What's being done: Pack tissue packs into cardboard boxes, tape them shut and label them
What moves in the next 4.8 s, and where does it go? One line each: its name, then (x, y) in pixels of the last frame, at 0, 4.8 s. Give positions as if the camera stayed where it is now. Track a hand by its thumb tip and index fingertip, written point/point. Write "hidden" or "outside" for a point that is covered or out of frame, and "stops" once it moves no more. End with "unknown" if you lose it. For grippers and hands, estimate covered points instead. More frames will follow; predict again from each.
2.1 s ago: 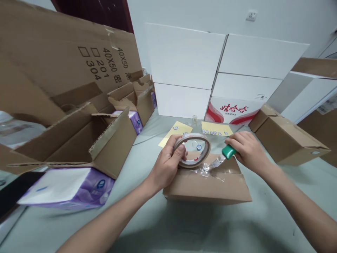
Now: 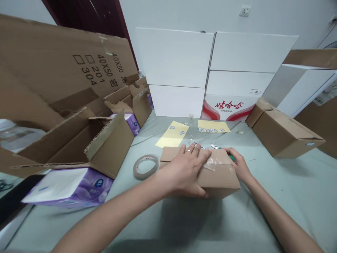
small brown cardboard box: (203, 172) (163, 162)
left hand: (205, 198)/(211, 153) (142, 185)/(146, 149)
right hand: (224, 154)/(220, 151) (167, 125)/(168, 125)

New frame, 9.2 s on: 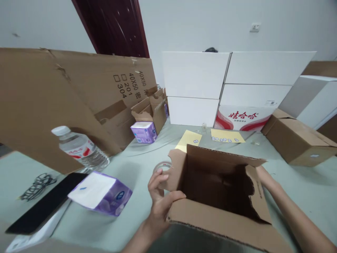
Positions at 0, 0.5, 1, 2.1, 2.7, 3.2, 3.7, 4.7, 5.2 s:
roll of clear tape: (162, 169) (162, 169) (162, 169) (162, 169) (162, 169) (162, 169) (164, 173) (211, 169) (227, 174)
small brown cardboard box: (219, 193) (215, 184) (215, 184) (226, 209) (220, 202) (220, 203) (232, 202) (220, 205) (220, 205)
purple tissue pack: (101, 193) (101, 193) (153, 161) (215, 195) (215, 195) hidden hidden hidden hidden
left hand: (181, 198)/(183, 196) (117, 196)/(58, 187) (165, 194)/(142, 134) unknown
right hand: (244, 164)/(241, 165) (243, 161)/(241, 155) (265, 159)/(260, 129) (251, 194)/(233, 173) (252, 181)/(248, 160) (261, 208)/(246, 182) (263, 201)/(249, 183) (231, 175)/(227, 172) (240, 169)/(242, 173)

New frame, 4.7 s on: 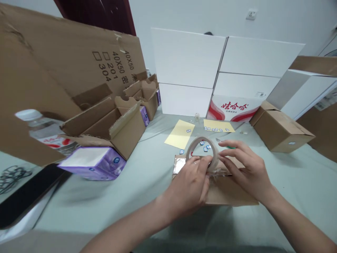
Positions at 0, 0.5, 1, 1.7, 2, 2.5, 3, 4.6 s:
roll of clear tape: (202, 155) (216, 159) (208, 156) (202, 155) (204, 157) (199, 155) (200, 152) (154, 167)
small brown cardboard box: (219, 184) (219, 184) (219, 184) (219, 184) (203, 184) (203, 183) (211, 179) (211, 179)
left hand: (205, 174)/(214, 163) (186, 149)/(192, 150) (196, 155)/(205, 160) (196, 146)/(203, 145) (202, 149)/(209, 147) (201, 148)/(202, 145) (191, 149)/(192, 153) (154, 155)/(154, 154)
right hand: (221, 157)/(218, 155) (230, 153)/(231, 156) unknown

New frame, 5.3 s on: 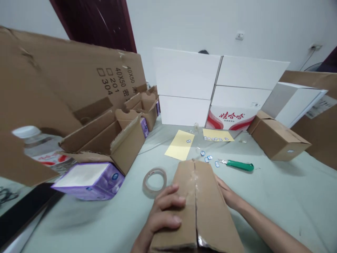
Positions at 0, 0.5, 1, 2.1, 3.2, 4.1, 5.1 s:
small brown cardboard box: (197, 207) (200, 197) (203, 181) outside (236, 251) (255, 251) outside
small blue-bordered label: (183, 163) (183, 163) (185, 154) (225, 211) (236, 228) (270, 246) hidden
right hand: (213, 183)/(200, 172) (189, 160)/(188, 156) (185, 152)/(184, 149) (224, 196)/(224, 208) (230, 197)/(246, 218) outside/(264, 204) outside

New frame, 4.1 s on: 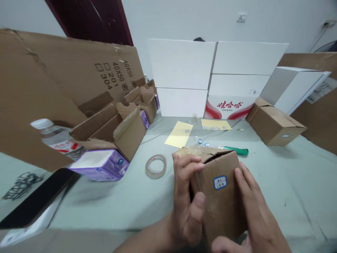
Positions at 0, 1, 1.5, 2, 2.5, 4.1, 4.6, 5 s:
small brown cardboard box: (216, 193) (333, 207) (282, 139) (269, 121) stops
small brown cardboard box: (112, 132) (112, 132) (112, 132) (112, 132) (112, 132) (203, 163) (190, 171) hidden
purple tissue pack: (100, 164) (100, 164) (100, 164) (100, 164) (98, 164) hidden (211, 159) (201, 169)
small blue-bordered label: (220, 183) hidden hidden hidden hidden (279, 128) stops
right hand: (212, 237)/(239, 172) (323, 229)/outside unknown

